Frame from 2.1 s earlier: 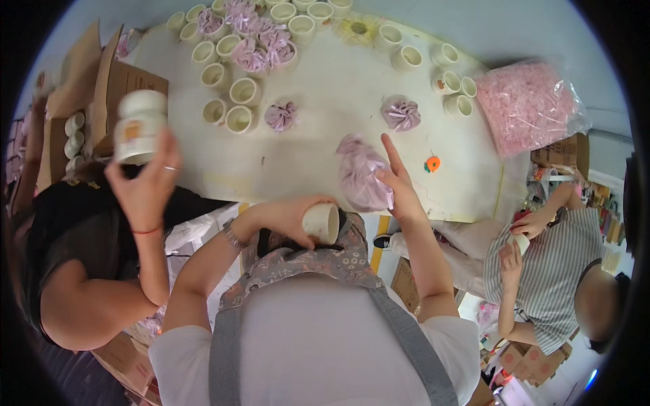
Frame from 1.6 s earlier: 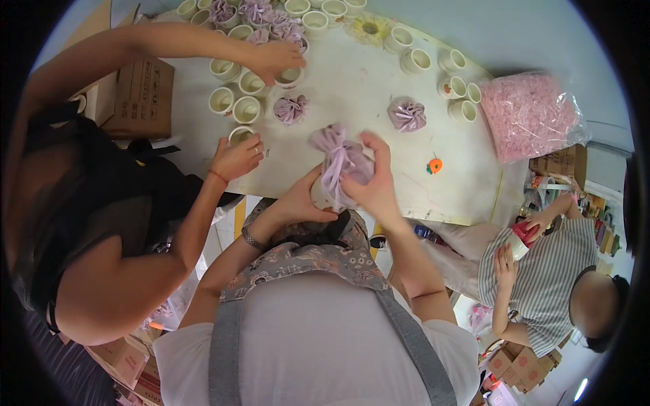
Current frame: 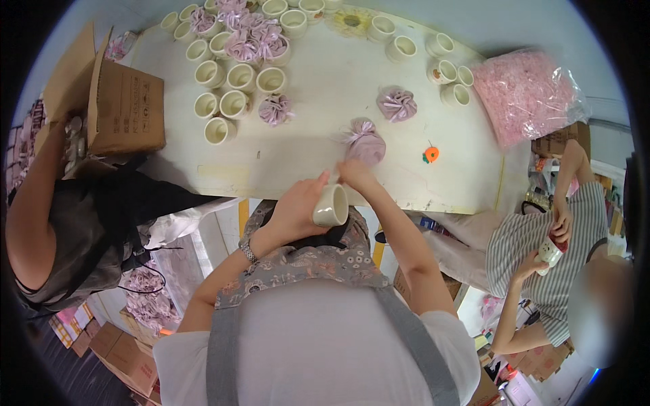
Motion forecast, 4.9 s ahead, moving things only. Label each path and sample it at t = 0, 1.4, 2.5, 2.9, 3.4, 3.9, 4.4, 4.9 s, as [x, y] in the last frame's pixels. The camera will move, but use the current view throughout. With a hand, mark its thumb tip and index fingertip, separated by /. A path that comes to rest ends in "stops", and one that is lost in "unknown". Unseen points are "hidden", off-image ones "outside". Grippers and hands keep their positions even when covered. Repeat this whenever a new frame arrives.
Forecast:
cream ceramic cup: [331, 205] [308, 204] [313, 201] [315, 198] [323, 202] [286, 150] [262, 139] [262, 139]
lilac drawstring pouch: [365, 145] [332, 193] [331, 194] [330, 192] [339, 196] [277, 147] [255, 140] [255, 140]
cream ceramic cup: hidden hidden [341, 95] [341, 95] [341, 95] [341, 95] [328, 84] [342, 163]
lilac drawstring pouch: [397, 104] [397, 104] [397, 104] [397, 104] [397, 104] [394, 96] [330, 134] [382, 191]
left hand: [328, 221]/[322, 164] [332, 230]/[320, 182] [327, 228]/[317, 184] [329, 225]/[315, 182] [321, 226]/[322, 182] [295, 169]/[284, 139] [267, 175]/[256, 168] [326, 194]/[342, 159]
right hand: [340, 169]/[344, 161] [339, 202]/[329, 187] [333, 206]/[328, 191] [331, 201]/[331, 189] [332, 208]/[328, 201] [365, 111]/[380, 93] [328, 126]/[329, 120] [352, 180]/[335, 165]

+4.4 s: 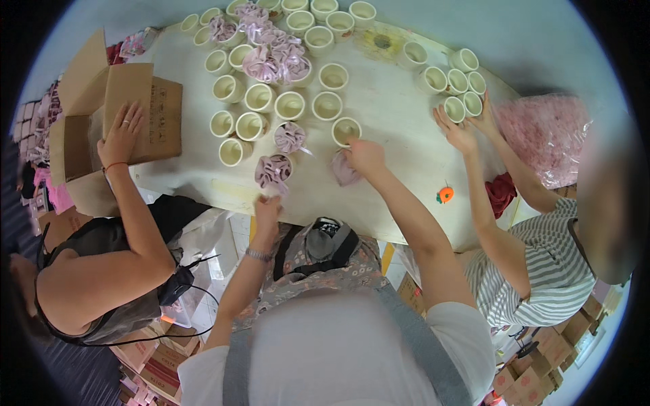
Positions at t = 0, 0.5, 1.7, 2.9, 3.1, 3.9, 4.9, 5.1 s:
cream ceramic cup: [346, 132] [341, 266] [305, 292] [331, 275] [332, 271] [324, 269] [316, 259] [318, 257]
lilac drawstring pouch: [347, 167] [385, 251] [343, 252] [357, 245] [353, 247] [348, 251] [325, 233] [326, 225]
left hand: [283, 198]/[273, 189] [332, 251]/[355, 206] [336, 252]/[316, 205] [335, 271]/[332, 230] [336, 269]/[332, 226] [332, 274]/[329, 227] [327, 269]/[318, 224] [327, 271]/[320, 223]
right hand: [346, 156]/[349, 148] [361, 232]/[345, 218] [361, 249]/[344, 243] [356, 236]/[353, 222] [357, 243]/[353, 237] [350, 266]/[349, 242] [330, 247]/[337, 241] [337, 248]/[342, 228]

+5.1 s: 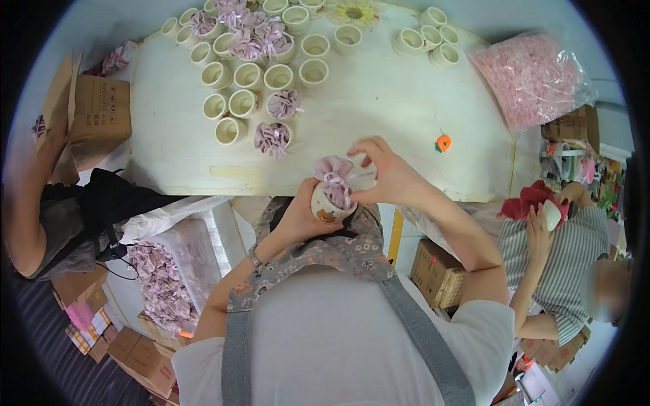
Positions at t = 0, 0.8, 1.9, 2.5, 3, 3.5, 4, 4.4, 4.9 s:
cream ceramic cup: [277, 137] [277, 137] [277, 155] [308, 127] [362, 126] [372, 110] stops
lilac drawstring pouch: [270, 138] [270, 138] [271, 142] [306, 115] [366, 121] [378, 107] stops
cream ceramic cup: [330, 204] [335, 202] [353, 93] [346, 93] [390, 104] [392, 84] stops
lilac drawstring pouch: [333, 177] [351, 193] [351, 83] [344, 87] [389, 98] [394, 82] stops
cream cup with lilac pouch: [283, 105] [283, 105] [283, 105] [295, 95] [354, 96] [364, 83] stops
cream ceramic cup: outside outside outside outside outside outside [364, 19] [378, 32] [383, 23]
left hand: [341, 228]/[327, 179] [342, 228]/[337, 177] [296, 165]/[266, 155] [320, 144]/[282, 111] [353, 121]/[351, 118] [296, 176]/[284, 158] [296, 176]/[292, 163] [289, 159]/[288, 144] [287, 173]/[282, 162]
right hand: [349, 193]/[350, 173] [352, 207]/[348, 190] [342, 106]/[360, 77] [338, 109]/[353, 79] [380, 110]/[399, 93] [372, 42]/[369, 30] [366, 36]/[370, 31] [380, 49]/[380, 43] [261, 5]/[261, 6]

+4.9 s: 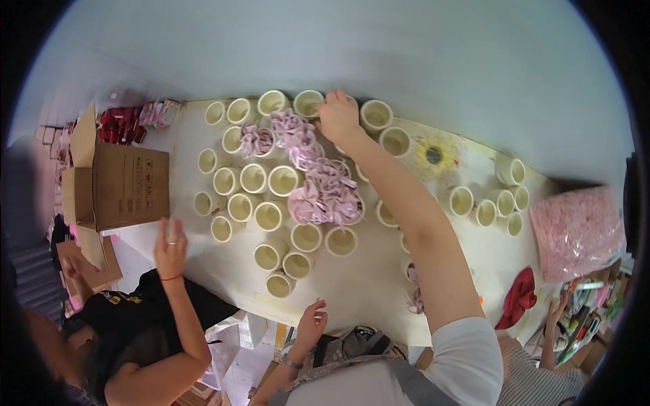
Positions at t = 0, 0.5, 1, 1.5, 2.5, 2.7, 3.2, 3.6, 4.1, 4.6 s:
cream ceramic cup: [342, 106] [405, 155] [492, 277] [487, 277] [488, 289] [488, 289] [488, 289] hidden hidden hidden
cream ceramic cup: [279, 284] [279, 284] [279, 284] [279, 284] [274, 289] [303, 349] [342, 377] [352, 285] [325, 288] [325, 288]
left hand: [326, 315]/[323, 301] [320, 310]/[319, 298] [327, 312]/[326, 297] [319, 315]/[318, 303] [290, 286]/[267, 268] [293, 341]/[305, 305] [353, 362]/[353, 322] outside outside outside
right hand: [325, 116]/[325, 115] [408, 188]/[408, 180] [481, 285]/[487, 286] [474, 277]/[478, 276] [393, 314]/[387, 303] [371, 330]/[365, 320] [348, 363]/[359, 319] [357, 260]/[382, 236] [374, 293]/[382, 270] [313, 307]/[305, 290]

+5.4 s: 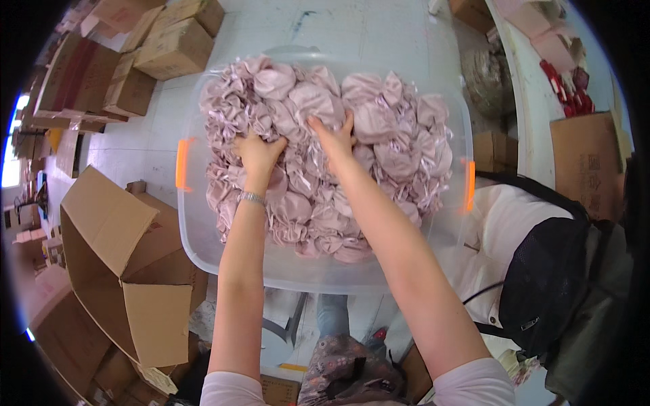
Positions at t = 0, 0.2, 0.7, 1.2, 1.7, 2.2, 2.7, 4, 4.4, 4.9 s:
bunch of lilac pouches: [289, 120] [289, 128] [350, 249] outside [459, 386] [468, 393] stops
cream ceramic cup: [499, 381] [499, 381] [499, 381] [499, 381] [499, 381] [499, 381] [499, 381] outside outside outside
left hand: [285, 140]/[256, 128] [289, 155]/[265, 142] [311, 270]/[276, 234] outside [449, 396]/[466, 382] [460, 389]/[469, 387] [476, 402]/[483, 394] outside outside outside
right hand: [308, 120]/[346, 113] [318, 140]/[333, 132] [373, 277]/[384, 241] outside [441, 398]/[440, 396] [469, 381]/[479, 374] [472, 405]/[474, 402] outside outside outside

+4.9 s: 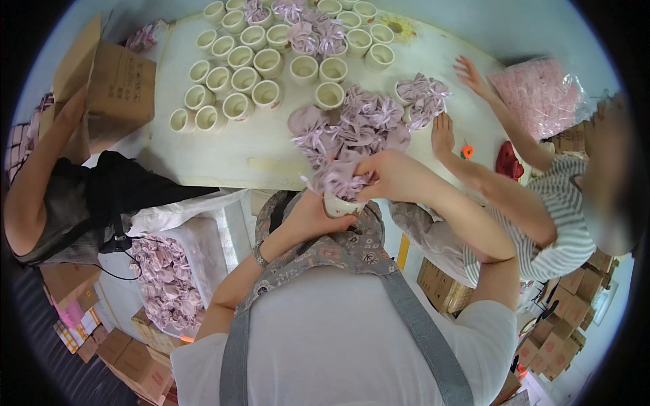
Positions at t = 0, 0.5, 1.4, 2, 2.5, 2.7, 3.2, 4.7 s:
cream ceramic cup: [329, 96] [329, 96] [329, 96] [323, 102] [343, 143] [344, 155] [347, 173] [354, 180]
cream ceramic cup: [342, 204] [258, 154] [266, 141] stops
lilac drawstring pouch: [340, 179] [250, 155] [258, 151] stops
lilac drawstring pouch: hidden hidden [367, 128] [399, 119] [351, 118] [349, 124] [364, 138] [366, 152]
left hand: [354, 221]/[352, 187] [277, 169]/[252, 141] [363, 142]/[356, 120] [334, 114]/[313, 95] [357, 170]/[334, 125] [353, 180]/[336, 136] [359, 196]/[348, 150] [361, 200]/[342, 158]
right hand: [360, 198]/[365, 183] [305, 120]/[297, 118] [353, 137]/[357, 119] [383, 125]/[389, 115] [334, 107]/[335, 102] [336, 121]/[340, 112] [347, 149]/[351, 132] [369, 186]/[361, 159]

